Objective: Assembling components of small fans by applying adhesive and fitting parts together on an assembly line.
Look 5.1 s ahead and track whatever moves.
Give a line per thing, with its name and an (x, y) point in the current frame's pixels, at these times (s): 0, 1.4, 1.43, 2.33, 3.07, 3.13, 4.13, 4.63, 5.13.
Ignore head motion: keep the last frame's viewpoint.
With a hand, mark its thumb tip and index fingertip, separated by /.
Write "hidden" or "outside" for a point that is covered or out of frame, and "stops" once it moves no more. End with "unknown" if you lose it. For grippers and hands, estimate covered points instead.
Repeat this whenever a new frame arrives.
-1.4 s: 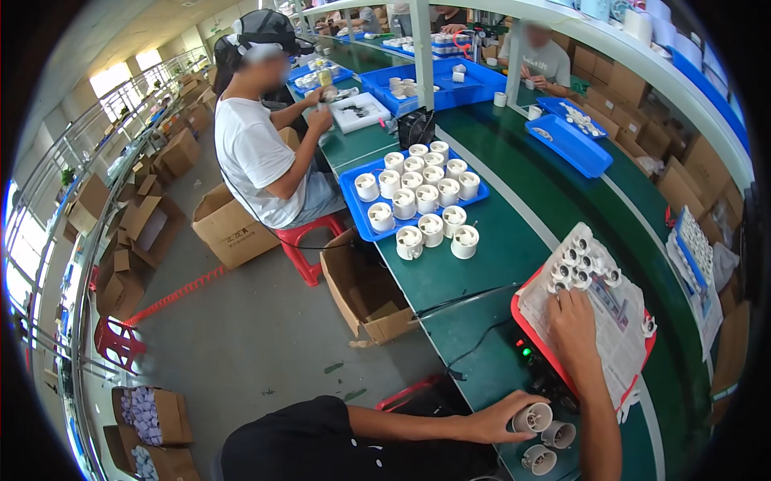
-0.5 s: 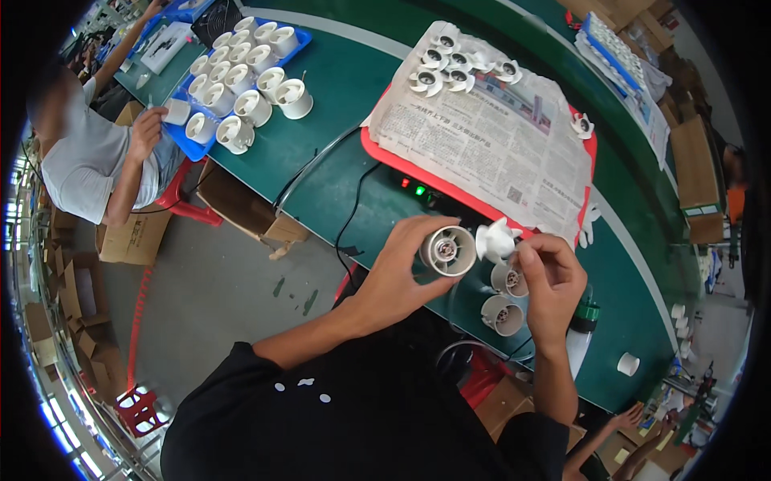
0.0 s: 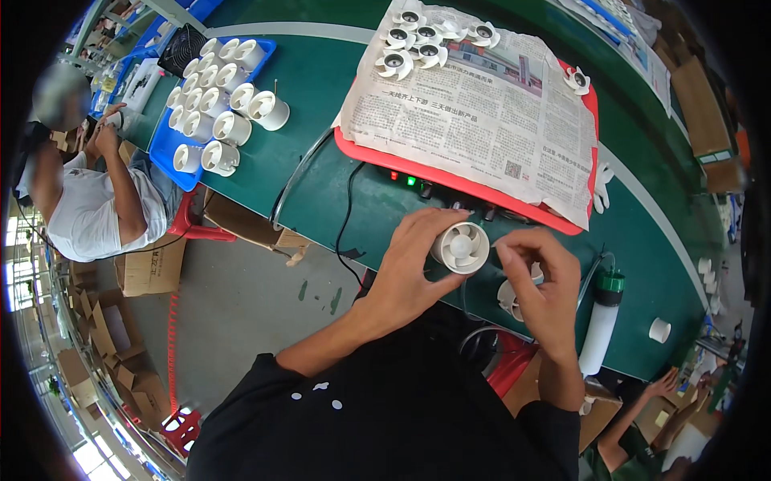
white cylindrical fan housing: (461, 248) (160, 139) stops
white cylindrical fan housing: (512, 301) (512, 301) (512, 301) (522, 302) (490, 296) (488, 294) (385, 240) (162, 141) (169, 148)
white cylindrical fan housing: (530, 274) (530, 274) (530, 274) (530, 274) (530, 274) (530, 274) (524, 263) (524, 264) (492, 269)
white fan impeller: (394, 64) (394, 64) (394, 64) (526, 171) (497, 297) (496, 296) (375, 244) (160, 138) hidden
left hand: (465, 273)/(465, 216) (178, 124)/(165, 113) (192, 130)/(181, 117) (514, 318)/(526, 283) (485, 313)/(498, 272) (485, 314)/(498, 272) (399, 269)/(365, 208) (174, 139)/(153, 138) (400, 245)/(399, 213)
right hand: (501, 249)/(507, 244) (540, 226)/(543, 240) (538, 195)/(542, 207) (533, 214)/(539, 209) (511, 299)/(515, 293) (510, 298)/(518, 288) (522, 274)/(541, 239) (521, 271)/(548, 244) (537, 227)/(552, 201)

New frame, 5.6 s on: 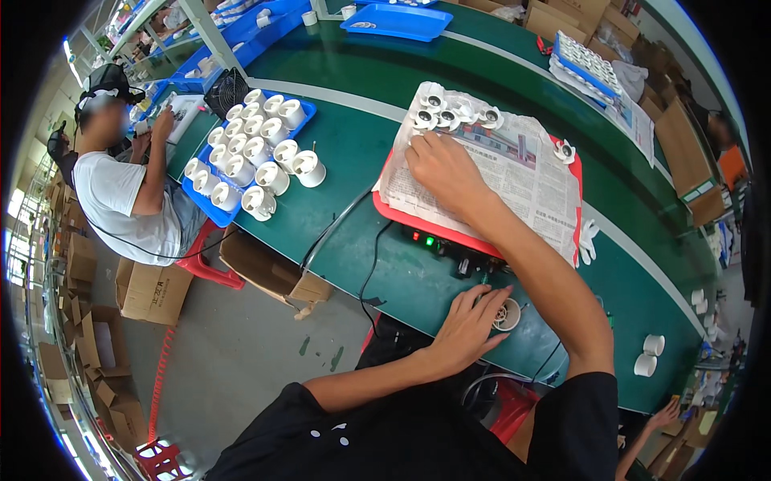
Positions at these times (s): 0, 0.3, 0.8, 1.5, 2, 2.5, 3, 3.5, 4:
white cylindrical fan housing: (505, 314) (502, 312) (502, 318) (504, 318) (505, 319) (482, 322) (189, 207) (199, 199) hidden
white fan impeller: (418, 139) (471, 204) (504, 318) (506, 318) (504, 320) (487, 323) (187, 204) (197, 196) hidden
left hand: (499, 334)/(507, 289) (498, 329)/(503, 292) (494, 338)/(506, 302) (494, 341)/(508, 300) (491, 341)/(509, 302) (492, 346)/(486, 300) (207, 203)/(185, 197) (208, 198)/(189, 188) (193, 210)/(179, 192)
right hand: (425, 166)/(420, 160) (483, 235)/(484, 232) (514, 321)/(515, 323) (510, 329)/(516, 322) (530, 318)/(531, 342) (544, 323)/(545, 326) (520, 316)/(521, 317) (518, 315)/(519, 317) (508, 320)/(509, 319)

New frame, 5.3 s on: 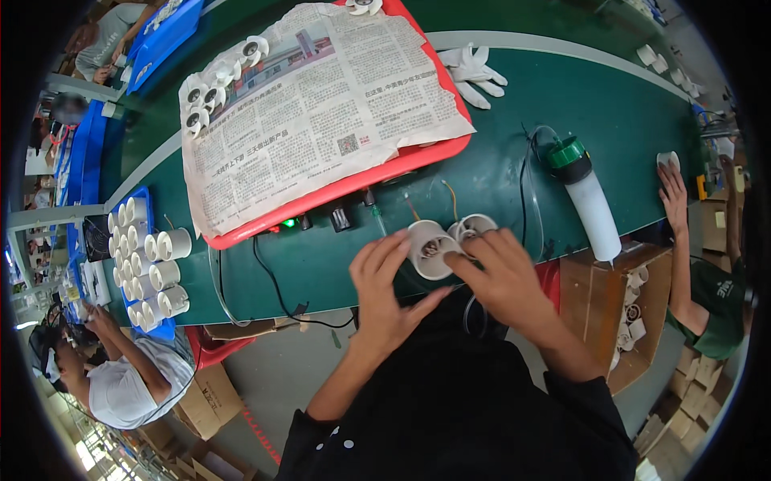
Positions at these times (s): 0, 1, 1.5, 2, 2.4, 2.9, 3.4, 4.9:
white cylindrical fan housing: (431, 249) (467, 241) (487, 229) (490, 228) (490, 228) (478, 230) (468, 236) hidden
white cylindrical fan housing: (475, 233) (463, 251) stops
white glue dispenser with green cap: (587, 200) (636, 195) (549, 213) (560, 219) (565, 219) (625, 219) (610, 223) (604, 229)
left hand: (438, 286)/(407, 245) (451, 269)/(429, 227) (457, 268)/(432, 226) (459, 271)/(434, 226) (459, 270)/(434, 227) (455, 268)/(458, 242) (441, 270)/(467, 250) unknown
right hand: (471, 273)/(456, 252) (696, 192)/(666, 114) (647, 258)/(579, 138) (656, 289)/(587, 170) (667, 304)/(587, 177) (698, 303)/(662, 188) (682, 292)/(636, 180) (683, 296)/(616, 186)

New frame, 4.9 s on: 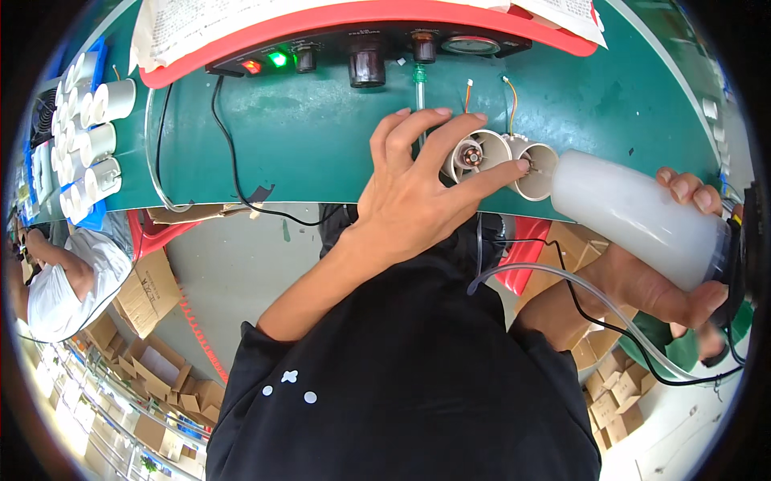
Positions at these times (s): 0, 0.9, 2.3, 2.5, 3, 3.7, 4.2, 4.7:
white cylindrical fan housing: hidden (412, 174) (382, 141) (413, 132) (422, 160) (445, 147) (92, 223) (69, 208)
white fan impeller: hidden hidden outside (417, 146) (422, 183) (456, 149) (92, 218) hidden
white glue dispenser with green cap: (648, 222) (623, 158) (637, 185) stops
right hand: (715, 341)/(709, 200) (606, 146)/(646, 136) outside (467, 121)/(472, 110) (466, 182)/(465, 168) (601, 218)/(597, 239) (580, 172)/(564, 194) (554, 190)/(549, 210)

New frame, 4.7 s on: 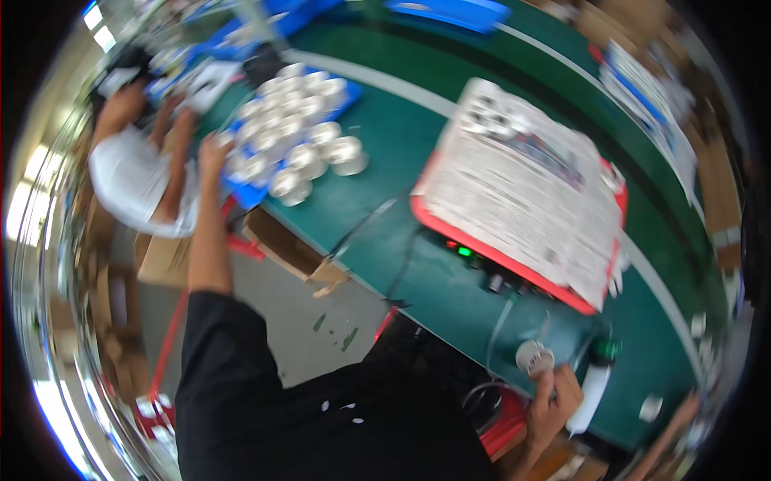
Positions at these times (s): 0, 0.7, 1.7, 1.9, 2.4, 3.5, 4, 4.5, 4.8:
white cylindrical fan housing: (223, 142) (242, 138) stops
white cylindrical fan housing: (535, 358) (535, 358) (521, 355) (524, 353) (524, 361) (527, 364) (502, 334) (239, 191) (243, 161)
white fan impeller: (612, 178) (616, 178) (583, 221) (593, 234) (533, 360) (534, 363) (503, 334) (236, 189) (242, 159)
left hand: (235, 139)/(219, 127) (512, 382)/(544, 338) (506, 368)/(531, 338) (508, 368)/(532, 334) (508, 375)/(538, 345) (508, 377)/(542, 347) (492, 357)/(507, 312) (259, 190)/(233, 177) (256, 167)/(235, 154)
right hand: (547, 368)/(541, 379) (609, 192)/(610, 184) (585, 246)/(582, 234) (592, 260)/(588, 246) (536, 368)/(537, 368) (563, 383)/(551, 406) (535, 361)/(531, 367) (531, 349)/(531, 355) (531, 348)/(532, 356)

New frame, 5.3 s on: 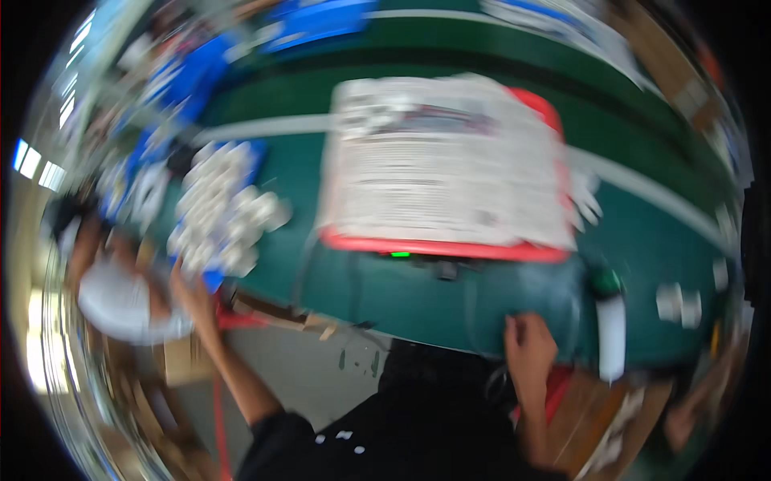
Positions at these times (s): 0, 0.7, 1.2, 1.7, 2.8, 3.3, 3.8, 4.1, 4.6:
white cylindrical fan housing: (669, 302) (669, 302) (664, 293) (606, 340) (496, 318) (493, 322) (483, 324) (473, 327) (472, 327)
white cylindrical fan housing: (690, 309) (687, 306) (666, 309) (621, 316) (537, 315) (526, 318) (526, 318) hidden hidden
white glue dispenser with green cap: (610, 325) (610, 325) (610, 325) (610, 325) (610, 325) (617, 305) (614, 319) (595, 316) (590, 315)
left hand: (198, 273)/(182, 259) (407, 316)/(422, 316) (406, 317)/(421, 318) (428, 330)/(431, 321) (488, 344)/(488, 291) (496, 340)/(493, 294) (501, 338)/(503, 297) stops
right hand: (509, 320)/(516, 323) (685, 307)/(692, 303) (672, 299)/(677, 306) (620, 346)/(629, 327) (526, 345)/(535, 334) (606, 308)/(635, 283) (675, 353)/(670, 269) (670, 365)/(644, 281) (667, 366)/(634, 287)

